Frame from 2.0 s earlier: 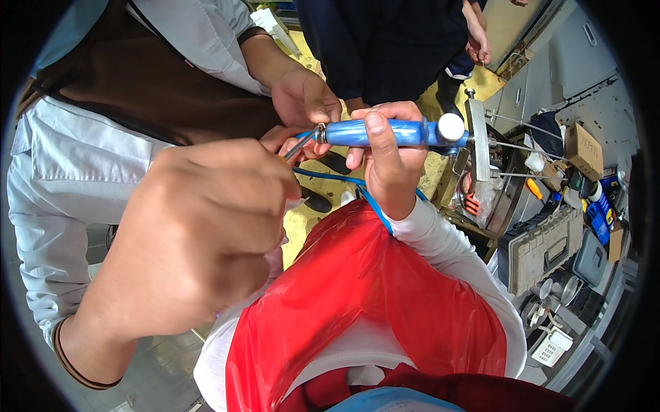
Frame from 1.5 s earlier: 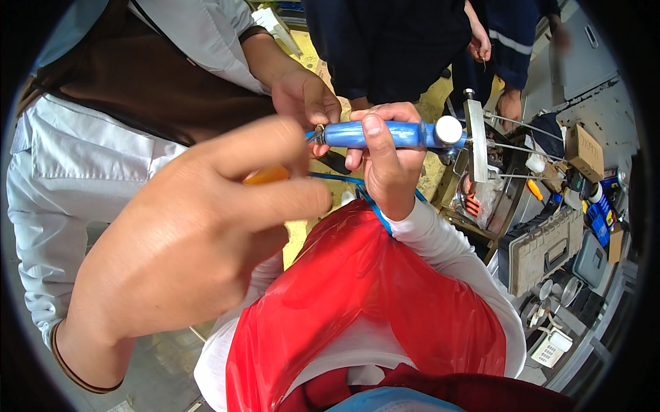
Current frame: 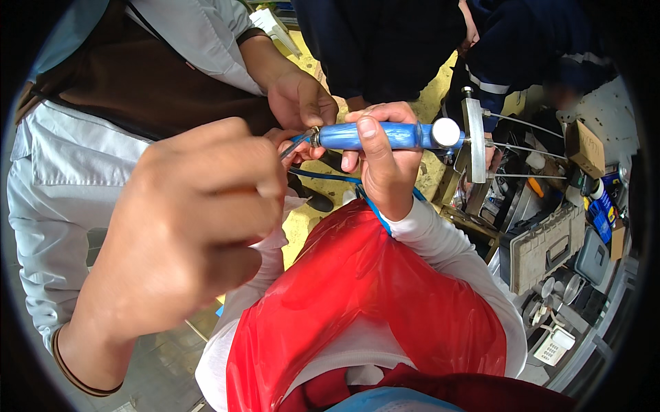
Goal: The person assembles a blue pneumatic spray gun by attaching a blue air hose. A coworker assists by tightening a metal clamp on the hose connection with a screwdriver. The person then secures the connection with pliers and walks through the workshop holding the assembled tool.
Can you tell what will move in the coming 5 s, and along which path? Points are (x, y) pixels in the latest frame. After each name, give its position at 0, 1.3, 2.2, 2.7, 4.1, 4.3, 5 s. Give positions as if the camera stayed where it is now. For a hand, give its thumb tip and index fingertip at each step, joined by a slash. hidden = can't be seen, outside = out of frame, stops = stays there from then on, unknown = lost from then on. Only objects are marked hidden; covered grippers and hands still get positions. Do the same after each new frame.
left hand: (264, 255)/(246, 237) (248, 247)/(226, 217) (245, 283)/(220, 233) (256, 272)/(218, 228) (272, 257)/(204, 228) (274, 266)/(237, 232) (266, 256)/(239, 223)

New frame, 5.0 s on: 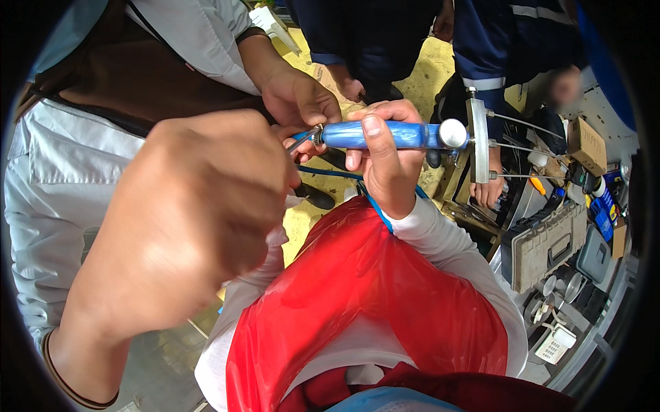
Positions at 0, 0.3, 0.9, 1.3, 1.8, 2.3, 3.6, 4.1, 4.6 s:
left hand: (262, 264)/(233, 230) (248, 251)/(201, 225) (262, 307)/(205, 254) (274, 274)/(238, 255) (251, 255)/(219, 243) (223, 310)/(183, 257) (236, 250)/(201, 238) (216, 251)/(178, 230) (245, 220)/(222, 200)

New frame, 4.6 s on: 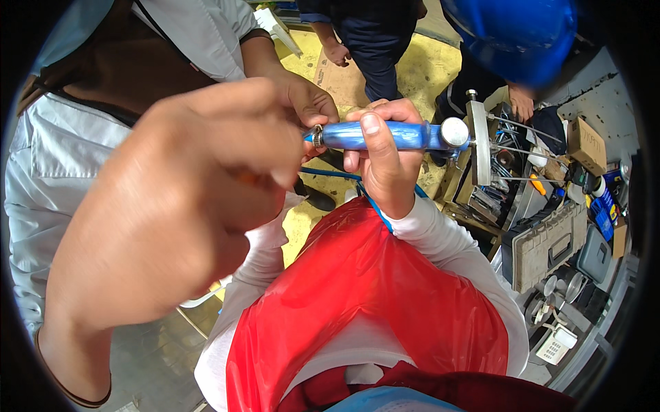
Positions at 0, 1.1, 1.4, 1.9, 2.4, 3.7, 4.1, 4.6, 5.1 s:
blue pneumatic spray gun: (415, 136) (404, 143) (405, 139) (404, 136) (401, 138) (410, 135) stops
blue air hose: (326, 173) (314, 191) (310, 193) (308, 189) (303, 202) (321, 178) (317, 185) (309, 197) (310, 186)
left hand: (242, 236)/(219, 218) (234, 275)/(206, 248) (208, 325)/(171, 242) (222, 305)/(174, 248) (214, 295)/(176, 244) (257, 293)/(222, 251) (238, 302)/(205, 252) (250, 304)/(206, 259) (168, 283)/(186, 262)
right hand: (365, 117)/(372, 116) (352, 127)/(360, 123) (353, 123)/(360, 119) stops

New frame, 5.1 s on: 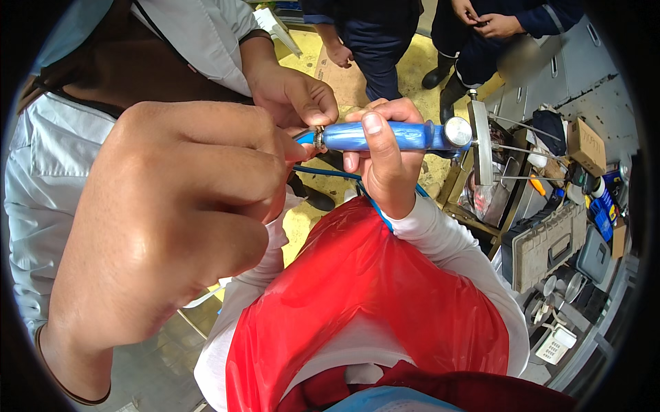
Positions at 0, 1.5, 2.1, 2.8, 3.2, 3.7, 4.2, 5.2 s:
blue air hose: (326, 172) (318, 187) (316, 189) (319, 185) (322, 189) (323, 179) (322, 179) (324, 174)
left hand: (178, 258)/(196, 239) (222, 231)/(197, 200) (246, 215)/(214, 203) (265, 221)/(217, 207) (277, 219)/(234, 204) (274, 179)/(244, 170) (273, 145)/(265, 153) (298, 147)/(305, 151)

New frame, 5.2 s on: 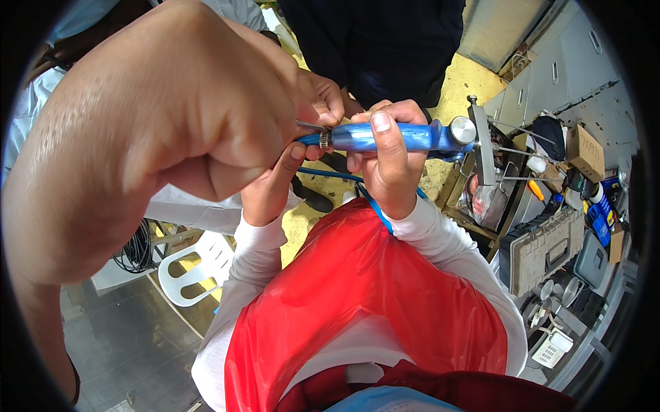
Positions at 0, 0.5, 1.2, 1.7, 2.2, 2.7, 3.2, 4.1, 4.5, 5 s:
left hand: (303, 146)/(309, 150) (305, 144)/(310, 149) (304, 162)/(288, 166) (273, 182)/(241, 171) (279, 142)/(241, 146) (272, 108)/(232, 120) (280, 112)/(235, 123) (265, 83)/(214, 97) (264, 85)/(205, 101) (262, 95)/(198, 108)

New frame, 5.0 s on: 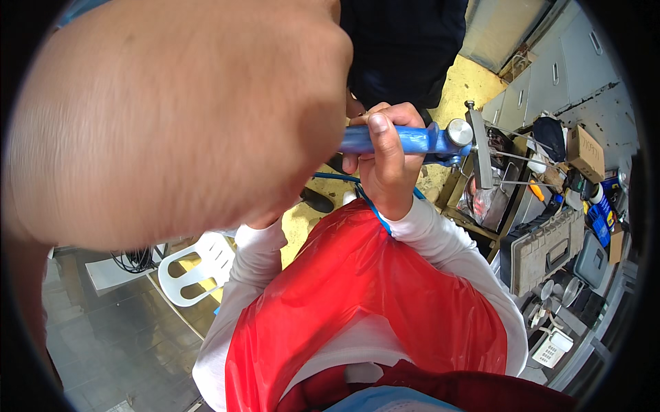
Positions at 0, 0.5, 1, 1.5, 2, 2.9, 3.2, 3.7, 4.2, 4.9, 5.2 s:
blue air hose: (326, 175) (327, 180) (332, 178) (333, 181) (339, 181) (330, 177) stops
left hand: (274, 93)/(206, 104) (266, 76)/(195, 93) (275, 79)/(189, 93) (298, 83)/(188, 91) (318, 69)/(206, 71) (305, 145)/(300, 151) (303, 150)/(305, 150) (310, 150)/(317, 144) (303, 149)/(306, 132) (307, 150)/(314, 134) (309, 146)/(316, 132)
right hand: (373, 119)/(378, 120) (374, 119)/(379, 122) (378, 119)/(380, 121) (383, 118)/(380, 124) (386, 117)/(383, 123) (381, 119)/(385, 123) (383, 119)/(380, 124) (382, 119)/(382, 122) (375, 125)/(377, 129) (381, 120)/(381, 125) (379, 120)/(378, 125)

